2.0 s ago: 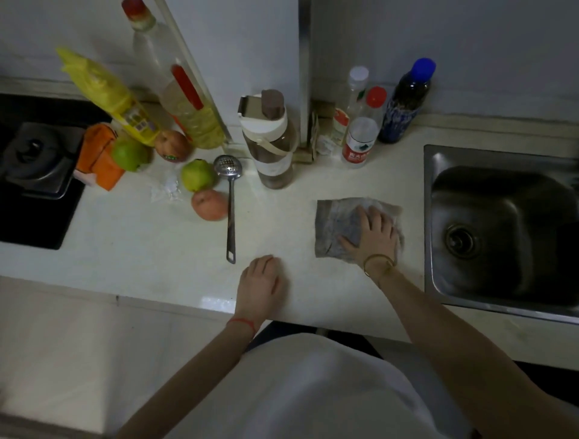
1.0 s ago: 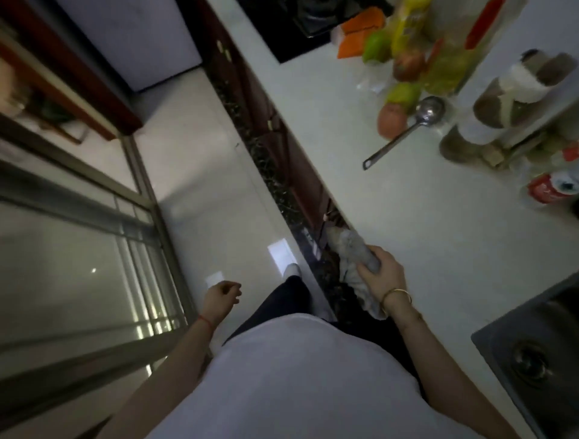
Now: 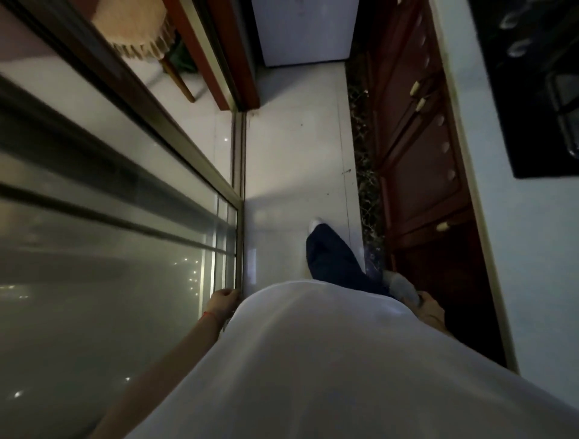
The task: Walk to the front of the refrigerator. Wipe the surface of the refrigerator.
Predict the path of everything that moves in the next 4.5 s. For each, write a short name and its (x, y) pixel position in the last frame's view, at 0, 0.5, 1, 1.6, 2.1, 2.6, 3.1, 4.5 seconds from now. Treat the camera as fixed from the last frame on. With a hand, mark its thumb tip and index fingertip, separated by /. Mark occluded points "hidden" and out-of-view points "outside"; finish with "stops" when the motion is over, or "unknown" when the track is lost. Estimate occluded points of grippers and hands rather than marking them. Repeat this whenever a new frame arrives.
gray cleaning rag: (401, 289) (382, 125) (364, 34) outside outside outside outside outside
left hand: (242, 292)/(244, 300) (246, 154)/(251, 160) (237, 34)/(242, 39) outside outside outside outside outside
right hand: (402, 298)/(412, 297) (385, 128)/(393, 128) (366, 40)/(372, 46) outside outside unknown

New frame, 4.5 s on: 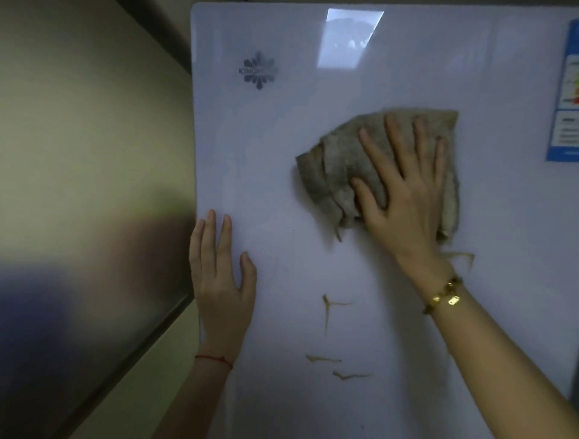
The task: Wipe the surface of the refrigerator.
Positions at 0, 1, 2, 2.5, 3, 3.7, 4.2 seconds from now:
gray cleaning rag: (385, 172) (352, 242) (352, 379) (343, 346) (345, 266) (354, 177) (442, 214)
left hand: (239, 250)/(221, 219) (240, 253)/(225, 222) (234, 290)/(222, 260) (235, 291)/(225, 260) (238, 290)/(227, 258) (254, 288)/(233, 255) (296, 282)/(281, 247)
right hand: (361, 171)/(371, 130) (326, 253)/(319, 215) (331, 383)/(312, 363) (322, 356)/(308, 323) (319, 272)/(319, 234) (327, 184)/(336, 143) (414, 214)/(431, 177)

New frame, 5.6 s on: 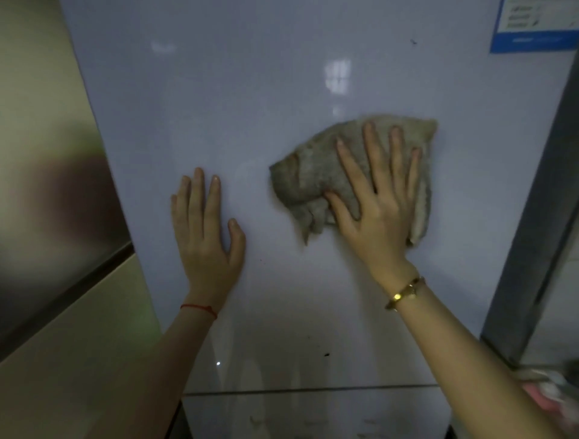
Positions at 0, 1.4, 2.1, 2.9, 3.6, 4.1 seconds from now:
gray cleaning rag: (358, 177) (337, 320) (286, 414) (278, 427) outside outside
left hand: (227, 214)/(208, 179) (210, 298)/(198, 271) (200, 431)/(197, 409) (215, 438)/(207, 429) stops
right hand: (331, 180)/(348, 139) (326, 319)/(317, 301) (272, 407)/(255, 410) (266, 423)/(256, 415) outside outside/(273, 432)

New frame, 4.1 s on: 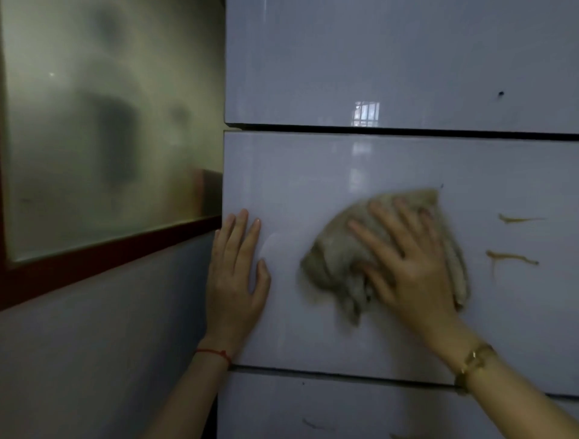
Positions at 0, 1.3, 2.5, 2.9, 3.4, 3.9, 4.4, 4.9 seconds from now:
gray cleaning rag: (387, 252) (356, 238) (409, 196) (406, 291) (406, 318) (448, 307) (448, 298) (421, 298)
left hand: (257, 254)/(251, 219) (260, 257)/(253, 219) (258, 256)/(252, 218) (258, 255)/(251, 219) (287, 254)/(283, 213) (303, 247)/(296, 207) (300, 247)/(295, 208) (297, 249)/(291, 210)
right hand: (361, 248)/(357, 216) (331, 239)/(326, 206) (378, 194)/(383, 155) (381, 291)/(372, 257) (383, 318)/(373, 282) (424, 300)/(429, 265) (420, 295)/(422, 260) (394, 298)/(392, 263)

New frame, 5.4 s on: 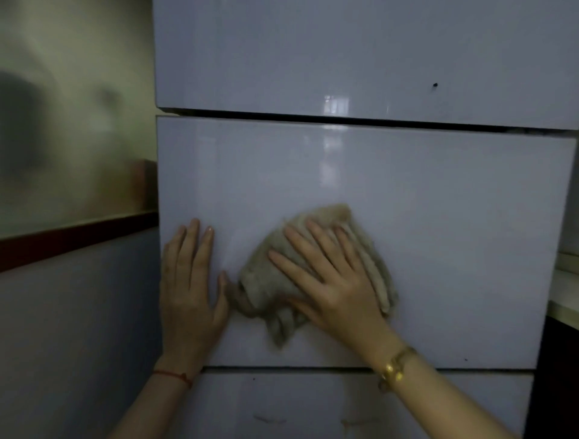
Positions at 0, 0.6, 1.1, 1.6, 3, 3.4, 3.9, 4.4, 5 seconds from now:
gray cleaning rag: (315, 272) (317, 294) (313, 429) (312, 436) outside outside outside outside outside
left hand: (218, 267)/(203, 228) (216, 279)/(203, 242) outside/(198, 403) (195, 435)/(193, 406) (199, 434)/(186, 404) (215, 426)/(187, 400) (219, 429)/(188, 402) stops
right hand: (285, 277)/(280, 242) (304, 287)/(286, 265) (307, 412)/(279, 403) (298, 427)/(280, 413) outside outside/(286, 437) outside/(282, 436) outside/(298, 432) outside

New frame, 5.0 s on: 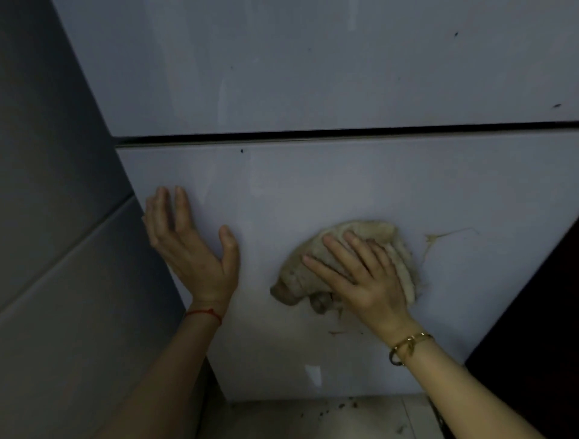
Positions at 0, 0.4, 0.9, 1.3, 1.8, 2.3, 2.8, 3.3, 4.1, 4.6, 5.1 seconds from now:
gray cleaning rag: (349, 267) (359, 232) (353, 235) (340, 285) (365, 215) (421, 222) (396, 227) (420, 226) (432, 269) (454, 227) (426, 260)
left hand: (216, 222)/(171, 192) (218, 222)/(173, 191) (217, 221)/(172, 190) (217, 219)/(171, 190) (219, 220)/(173, 192) (218, 221)/(173, 192) (218, 220)/(172, 193) (247, 227)/(226, 193) (267, 224)/(252, 191) stops
right hand: (330, 260)/(311, 247) (339, 230)/(329, 206) (324, 240)/(320, 213) (316, 282)/(304, 269) (334, 217)/(346, 180) (385, 215)/(416, 179) (363, 222)/(385, 186) (388, 217)/(413, 183) (409, 258)/(427, 231) (426, 217)/(471, 194) (398, 249)/(423, 222)

